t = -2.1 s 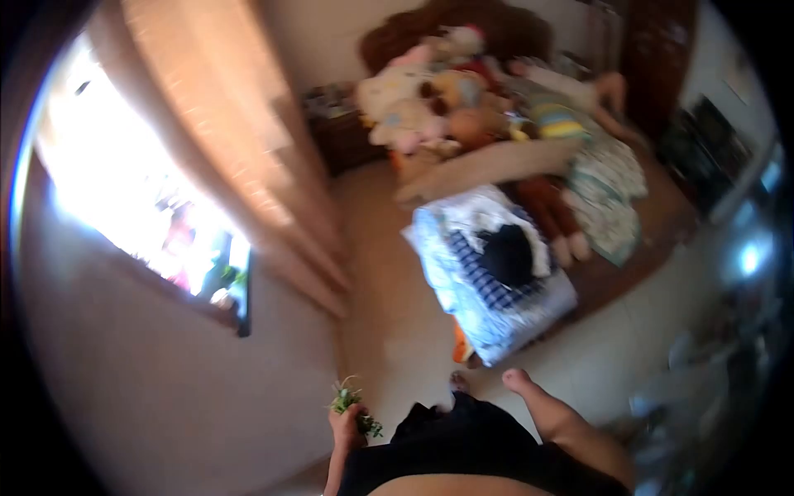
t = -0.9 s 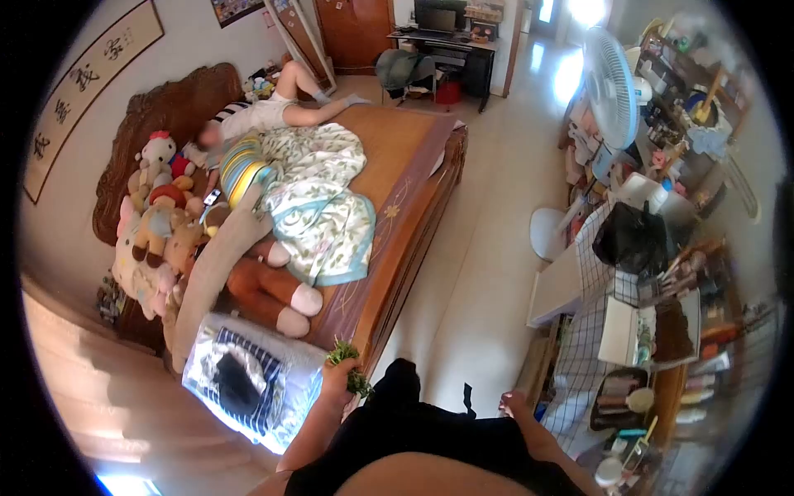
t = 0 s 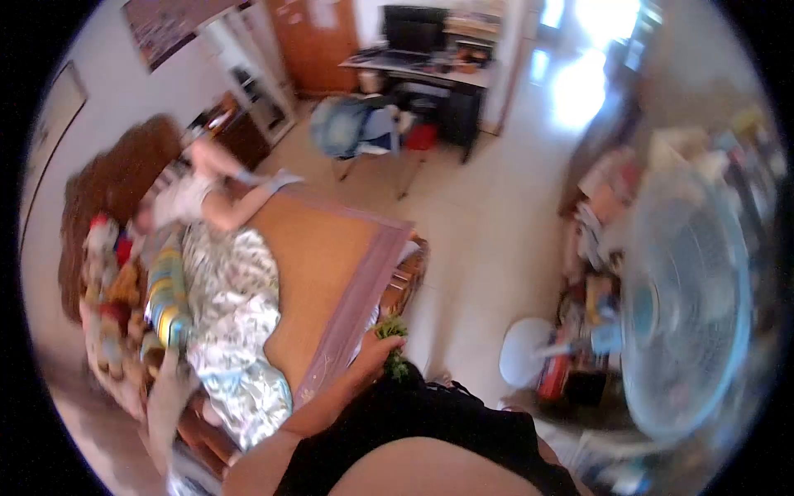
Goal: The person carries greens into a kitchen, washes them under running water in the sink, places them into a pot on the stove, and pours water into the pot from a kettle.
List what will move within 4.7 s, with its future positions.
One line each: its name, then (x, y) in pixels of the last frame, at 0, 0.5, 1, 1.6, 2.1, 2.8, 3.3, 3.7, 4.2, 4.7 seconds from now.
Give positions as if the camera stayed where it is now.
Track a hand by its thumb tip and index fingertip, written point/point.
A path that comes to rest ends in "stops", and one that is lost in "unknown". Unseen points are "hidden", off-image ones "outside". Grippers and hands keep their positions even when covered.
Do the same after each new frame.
bunch of leafy greens: (393, 346) (390, 198) (405, 220) (402, 247) (378, 227) (369, 198) (384, 175) (429, 134) (486, 94) (520, 62)
left hand: (403, 340)/(401, 335) (398, 189)/(395, 191) (411, 210)/(401, 214) (410, 235)/(400, 241) (386, 220)/(376, 222) (374, 192)/(370, 192) (392, 168)/(388, 169) (436, 130)/(432, 131) (492, 92)/(487, 93) (525, 64)/(523, 63)
right hand: (499, 414)/(500, 416) (495, 247)/(495, 250) (421, 213)/(421, 215) (442, 218)/(445, 219) (467, 223)/(471, 223) (472, 222)/(474, 222) (481, 217)/(482, 221) (514, 206)/(516, 209) (547, 193)/(549, 196) (553, 144)/(552, 147)

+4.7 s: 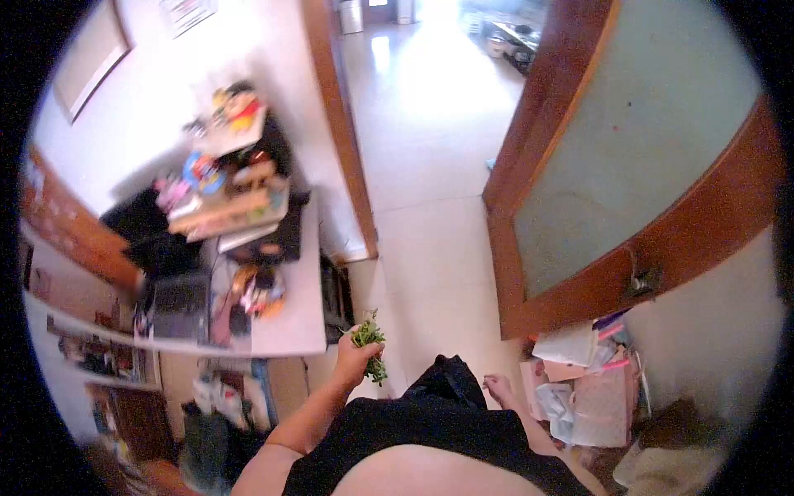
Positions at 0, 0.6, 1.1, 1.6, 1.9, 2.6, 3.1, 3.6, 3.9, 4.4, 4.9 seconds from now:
bunch of leafy greens: (370, 347) (416, 131) (420, 54) (416, 43) (424, 26) (432, 1) outside outside outside outside outside
left hand: (383, 347)/(378, 339) (421, 129)/(419, 131) (423, 53)/(421, 53) (418, 40)/(418, 44) (425, 26)/(425, 26) (433, 2)/(433, 1) outside outside outside outside outside
right hand: (485, 380)/(483, 380) (512, 233)/(513, 236) (477, 134)/(478, 138) (487, 78)/(492, 81) (501, 44)/(507, 47) (473, 32)/(474, 34) (465, 22)/(466, 23) (468, 10)/(469, 11) (462, 5)/(461, 5) (472, 10)/(472, 11) outside

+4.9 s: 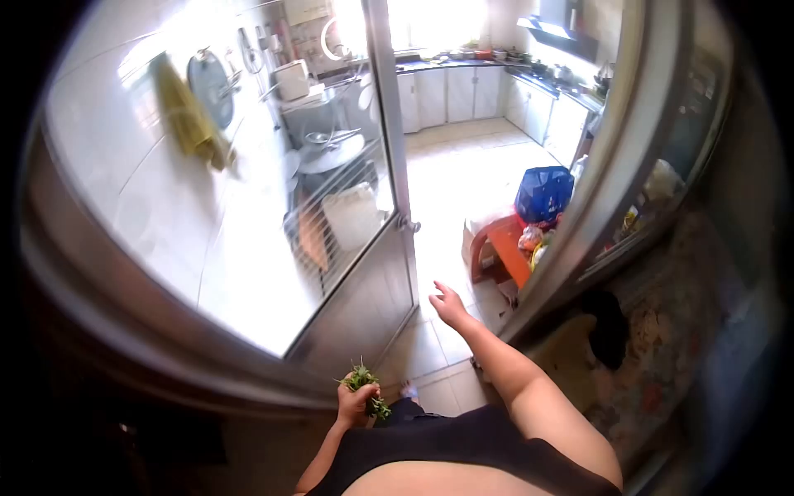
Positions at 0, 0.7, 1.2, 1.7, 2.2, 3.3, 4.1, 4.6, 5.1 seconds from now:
bunch of leafy greens: (366, 389) (408, 182) (381, 126) (380, 90) (366, 76) (340, 59) (334, 64) stops
metal-framed door with glass pane: (344, 273) (316, 151) hidden hidden hidden hidden hidden hidden hidden
left hand: (374, 385)/(369, 379) (413, 181)/(412, 180) (386, 127)/(384, 128) (382, 89)/(381, 89) (366, 75)/(365, 75) (337, 57)/(339, 60) (331, 62)/(333, 63) stops
right hand: (430, 297)/(436, 282) (378, 130)/(373, 131) (366, 107)/(356, 106) (433, 116)/(434, 119) (393, 83)/(393, 84) (355, 65)/(355, 65) (350, 66)/(355, 65) (348, 67)/(354, 66) (331, 65)/(331, 66)

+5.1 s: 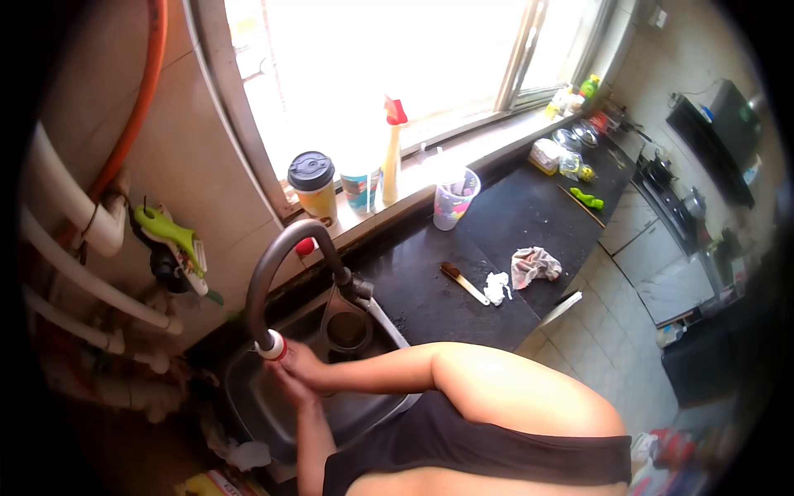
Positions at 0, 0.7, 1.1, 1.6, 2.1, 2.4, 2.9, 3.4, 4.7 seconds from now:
bunch of leafy greens: (294, 365) (284, 357) (289, 364) (290, 363) (295, 364) (295, 363) (300, 366) (312, 370) (317, 383)
left hand: (268, 363)/(275, 346) (277, 366)/(285, 353) (269, 361)/(282, 352) (286, 361)/(285, 352) (287, 366)/(291, 353) (289, 365)/(288, 353) (293, 355)/(300, 356) (287, 359)/(295, 350) (292, 370)/(304, 366)
right hand: (273, 353)/(267, 343) (289, 363)/(281, 360) (293, 364)/(287, 352) (286, 354)/(281, 352) (290, 355)/(284, 349) (294, 360)/(285, 355) (296, 350)/(289, 360) (301, 345)/(292, 354) (316, 361)/(309, 369)

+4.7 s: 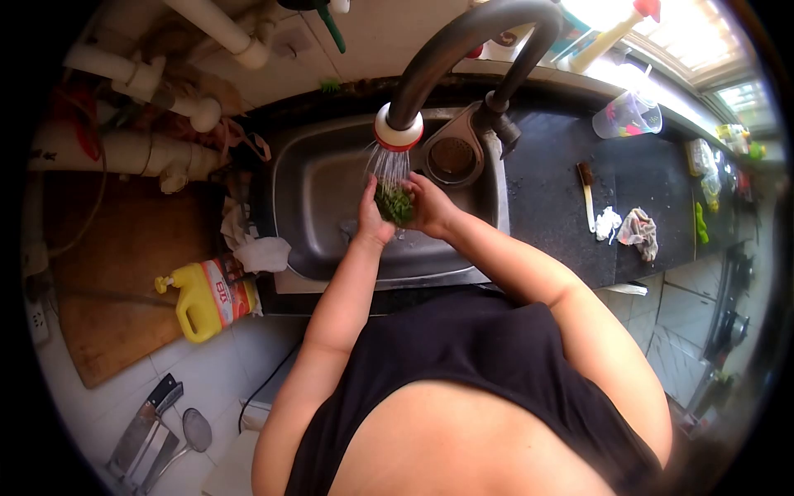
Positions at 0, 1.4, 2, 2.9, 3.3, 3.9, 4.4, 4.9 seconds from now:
bunch of leafy greens: (395, 203) (401, 200) (418, 224) (407, 230) (402, 233) (375, 234) (372, 235) (364, 233)
left hand: (375, 175)/(392, 177) (386, 173)/(397, 179) (433, 213)/(425, 218) (421, 193)/(421, 203) (372, 195)/(384, 214) (350, 200)/(364, 223) (340, 198)/(358, 223) (321, 196)/(355, 217)
right hand: (409, 177)/(394, 183) (403, 174)/(387, 176) (401, 182)/(386, 204) (415, 191)/(396, 198) (412, 187)/(392, 200) (444, 189)/(464, 166) (494, 158)/(494, 155) (484, 145)/(487, 143)

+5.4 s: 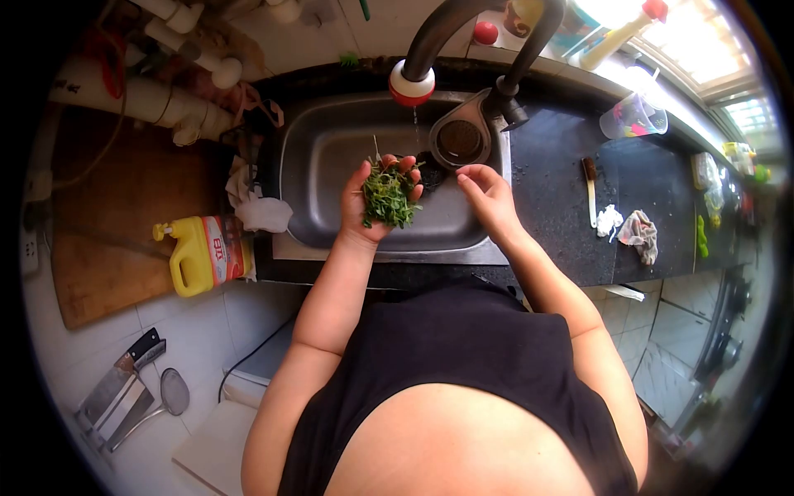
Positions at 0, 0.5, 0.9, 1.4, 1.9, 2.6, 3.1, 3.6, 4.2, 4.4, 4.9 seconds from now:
bunch of leafy greens: (388, 195) (395, 195) (394, 193) (397, 178) (379, 174) (384, 182) (394, 179) (396, 178) (427, 194) (403, 197) (391, 185)
left hand: (365, 161)/(390, 160) (384, 169)/(383, 164) (370, 160)/(379, 164) (350, 155)/(388, 153) (366, 145)/(371, 151) (354, 140)/(369, 161) (356, 145)/(381, 155) (357, 144)/(378, 155) (440, 190)/(437, 186) (413, 179)/(415, 173) (382, 149)/(392, 157)
right hand: (459, 178)/(459, 173) (416, 209)/(419, 194) (421, 199)/(415, 185) (418, 181)/(412, 183) (413, 192)/(413, 176) (414, 198)/(416, 178) (432, 168)/(423, 166) (456, 150)/(428, 155) (473, 121)/(431, 123) (457, 136)/(439, 134) (510, 125)/(527, 125)

